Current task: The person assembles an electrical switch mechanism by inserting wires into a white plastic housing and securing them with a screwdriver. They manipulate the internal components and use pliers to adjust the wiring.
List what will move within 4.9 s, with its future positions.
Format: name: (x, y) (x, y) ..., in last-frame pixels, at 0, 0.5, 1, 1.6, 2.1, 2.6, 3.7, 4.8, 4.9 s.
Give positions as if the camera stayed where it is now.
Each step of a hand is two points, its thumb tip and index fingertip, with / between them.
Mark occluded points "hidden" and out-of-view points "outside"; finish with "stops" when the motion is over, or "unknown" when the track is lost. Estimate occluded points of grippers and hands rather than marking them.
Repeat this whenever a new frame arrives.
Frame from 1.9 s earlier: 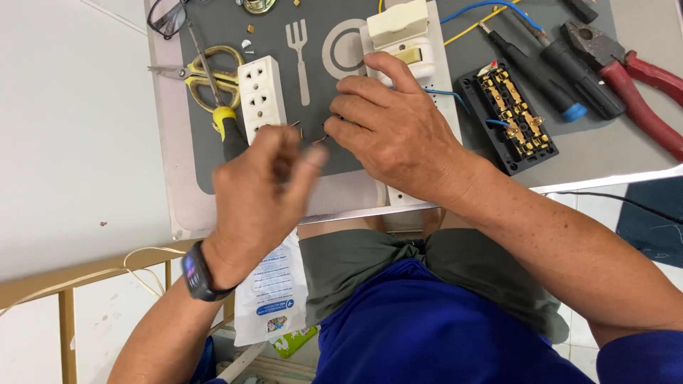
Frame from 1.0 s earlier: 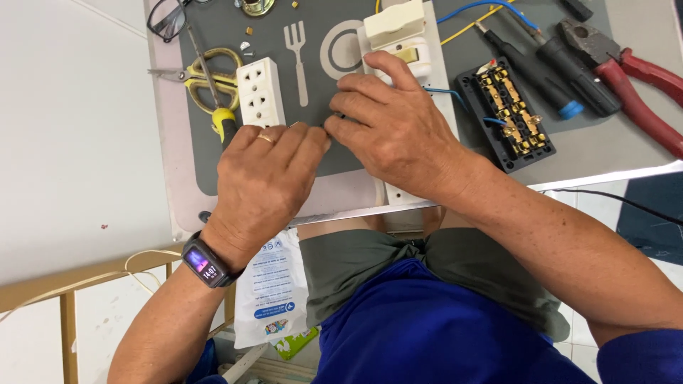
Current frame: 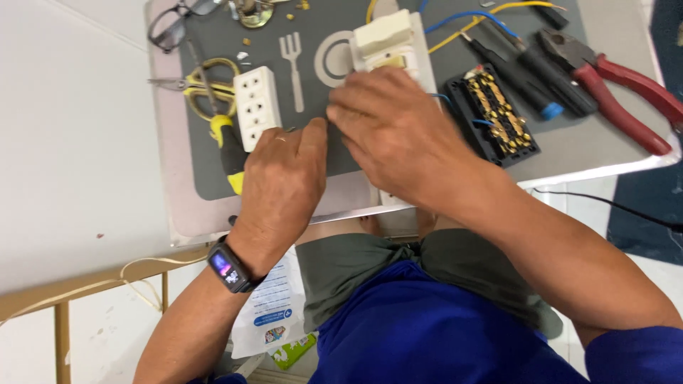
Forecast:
white perforated switch board: (400, 77) (400, 77) (400, 77) (400, 77) (400, 77) (400, 77) (421, 139) (433, 126) (432, 124)
black socket base with brass contacts: (492, 115) (492, 115) (486, 108) (500, 112) (481, 130) (473, 135) (476, 176) (451, 159) (439, 162)
blue socket wire: (440, 97) (398, 90) (389, 79) (403, 76) (400, 86) (405, 86) (423, 130) (417, 216) (416, 216)
left hand: (302, 130)/(317, 141) (326, 137)/(331, 155) (368, 133)/(362, 148) (373, 126)/(375, 130) (370, 123)/(370, 123) (384, 125)/(378, 144) (397, 171)/(406, 149) (397, 228)/(432, 210) (397, 224)/(415, 233)
right hand: (337, 126)/(329, 114) (475, 162)/(517, 105) (488, 163)/(534, 84) (487, 171)/(556, 100) (464, 188)/(527, 118) (444, 202)/(492, 121) (477, 257)/(482, 160) (454, 208)/(489, 150) (450, 204)/(482, 157)

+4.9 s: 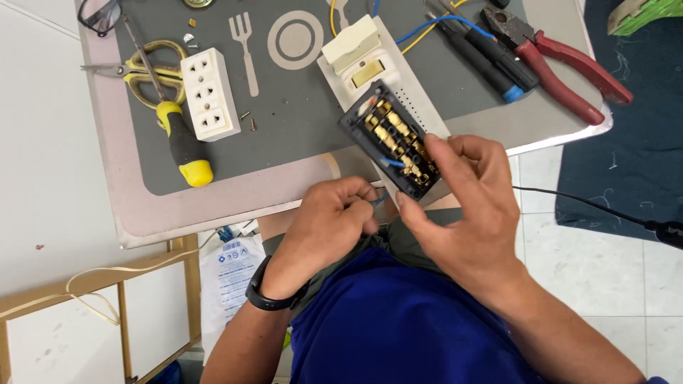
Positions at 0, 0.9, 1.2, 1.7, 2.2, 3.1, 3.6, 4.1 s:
white perforated switch board: (386, 102) (391, 105) (390, 103) (379, 104) (384, 121) (343, 71) (336, 67) (355, 62)
black socket base with brass contacts: (395, 141) (424, 143) (413, 138) (404, 145) (385, 165) (328, 111) (302, 100) (330, 100)
blue socket wire: (378, 199) (373, 202) (369, 204) (359, 261) stops
black screwdriver: (497, 55) (497, 55) (497, 55) (497, 55) (497, 55) (497, 55) (497, 55) (486, 33)
black screwdriver with blue cap: (478, 62) (478, 62) (478, 62) (478, 62) (478, 62) (478, 62) (478, 62) (473, 75)
left hand: (361, 209)/(378, 217) (338, 233)/(352, 239) (337, 244)/(329, 258) (356, 159)/(344, 129) (370, 178)/(356, 138) (319, 130)/(306, 88) (328, 135)/(292, 74) (361, 131)/(322, 88)
right hand: (409, 184)/(436, 134) (404, 192)/(469, 105) (400, 198)/(441, 113) (380, 210)/(424, 133) (395, 155)/(384, 139) (361, 115)/(348, 93) (349, 117)/(323, 88) (465, 90)/(500, 35)

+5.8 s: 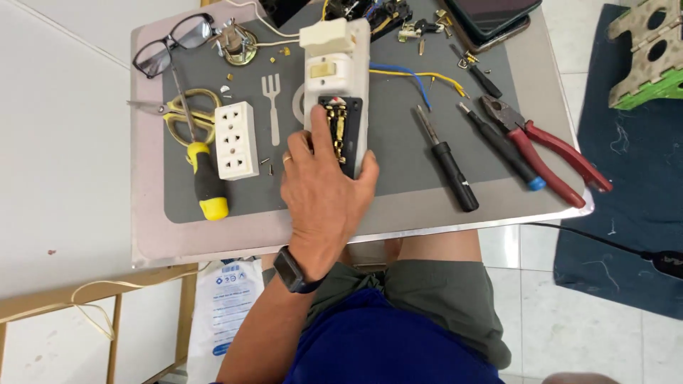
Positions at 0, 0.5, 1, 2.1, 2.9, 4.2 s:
white perforated switch board: (339, 98) (335, 107) (341, 115) (342, 114) (330, 103) (323, 128)
black socket base with brass contacts: (341, 133) (343, 146) (347, 149) (344, 157) (304, 134) hidden
yellow wire: (422, 75) (422, 75) (422, 75) (422, 75) (422, 75) (359, 167)
black screwdriver: (449, 165) (449, 165) (449, 165) (449, 165) (455, 157) (455, 183)
left hand: (367, 157)/(316, 107) (376, 176)/(320, 136) (357, 197)/(340, 128) (339, 213)/(334, 123) (327, 160)/(286, 108) (257, 149)/(321, 135)

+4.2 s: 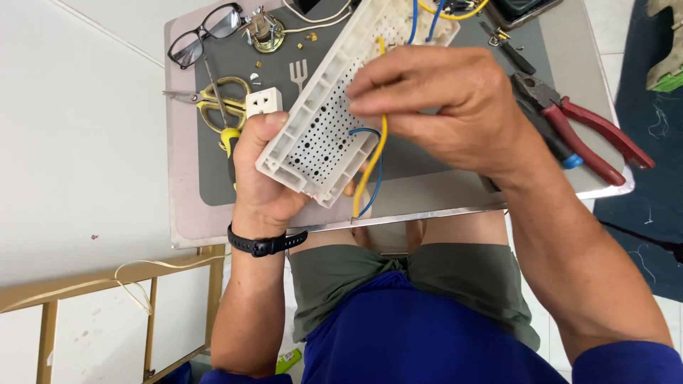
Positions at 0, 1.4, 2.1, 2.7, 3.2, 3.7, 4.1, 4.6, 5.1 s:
white perforated switch board: (347, 98) (361, 100) (350, 117) (354, 118) (354, 123) (364, 120) (386, 102) (376, 98) (361, 95)
black socket base with brass contacts: hidden (306, 107) (297, 137) (302, 140) (301, 143) (323, 165) (357, 133) (323, 121) (327, 123)
yellow wire: (383, 133) (437, 69) (395, 106) (397, 105) (408, 100) (427, 102) (436, 98) (427, 89) (427, 89)
left hand: (285, 117)/(345, 104) (294, 133)/(364, 116) (303, 174)/(357, 130) (310, 178)/(359, 136) (311, 183)/(360, 136) (347, 191)/(368, 132) (400, 150)/(378, 115) (351, 107)/(327, 106) (325, 122)/(329, 109)
right hand: (365, 110)/(351, 106) (494, 112)/(472, 137) (374, 159)/(359, 156) (374, 158)/(359, 153) (380, 152)/(362, 146) (387, 149)/(375, 153) (408, 128)/(384, 135) (373, 132)/(371, 133) (359, 132)/(359, 124)

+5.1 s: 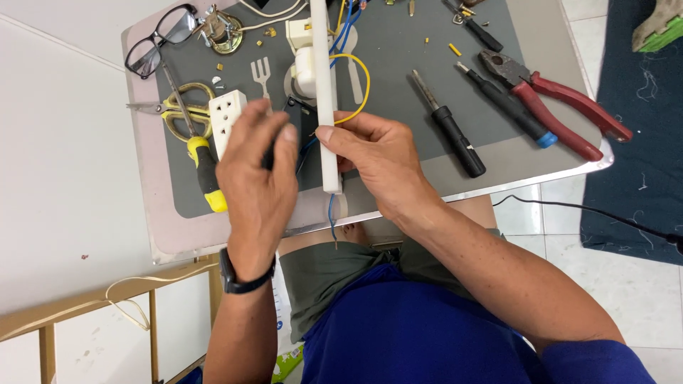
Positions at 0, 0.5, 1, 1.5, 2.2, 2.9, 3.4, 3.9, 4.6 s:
white perforated switch board: (322, 91) (311, 100) (310, 105) (315, 102) (330, 94) (323, 98) (320, 96) (323, 96) (314, 100)
black socket base with brass contacts: (293, 123) (285, 110) stops
yellow wire: (367, 83) (362, 94) (347, 92) (343, 86) (355, 80) (318, 104) stops
yellow wire: (358, 11) (358, 11) (358, 11) (358, 11) (358, 11) (358, 11) outside outside outside
left hand: (283, 126)/(286, 111) (319, 164)/(307, 117) (306, 168)/(308, 131) (308, 168)/(304, 126) (312, 169)/(312, 116) (300, 169)/(316, 137) (302, 155)/(311, 132) (304, 152)/(319, 129) (299, 152)/(313, 139)
right hand: (322, 132)/(325, 122) (347, 121)/(340, 116) (324, 127)/(320, 118) (320, 125)/(316, 117) (319, 125)/(321, 142) (345, 91)/(372, 122) outside (277, 14)/(259, 17) (332, 25)/(335, 24)

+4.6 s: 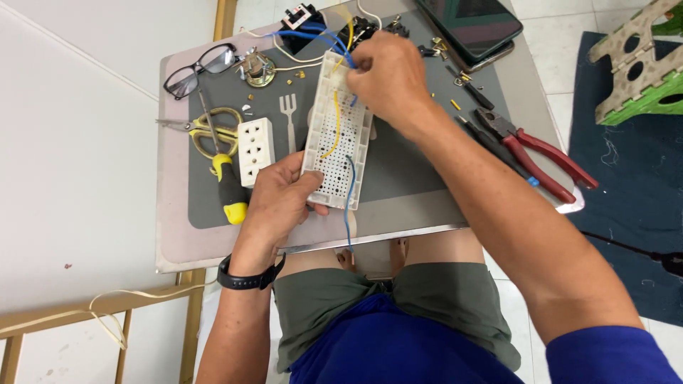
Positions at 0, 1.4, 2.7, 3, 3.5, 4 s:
yellow wire: (350, 34) (365, 122) (351, 118) (338, 139) stops
right hand: (358, 73)/(360, 72) (374, 131)/(364, 118) (379, 103)/(378, 99) (356, 118)/(389, 135) (364, 120)/(393, 139) (367, 113)/(395, 136)

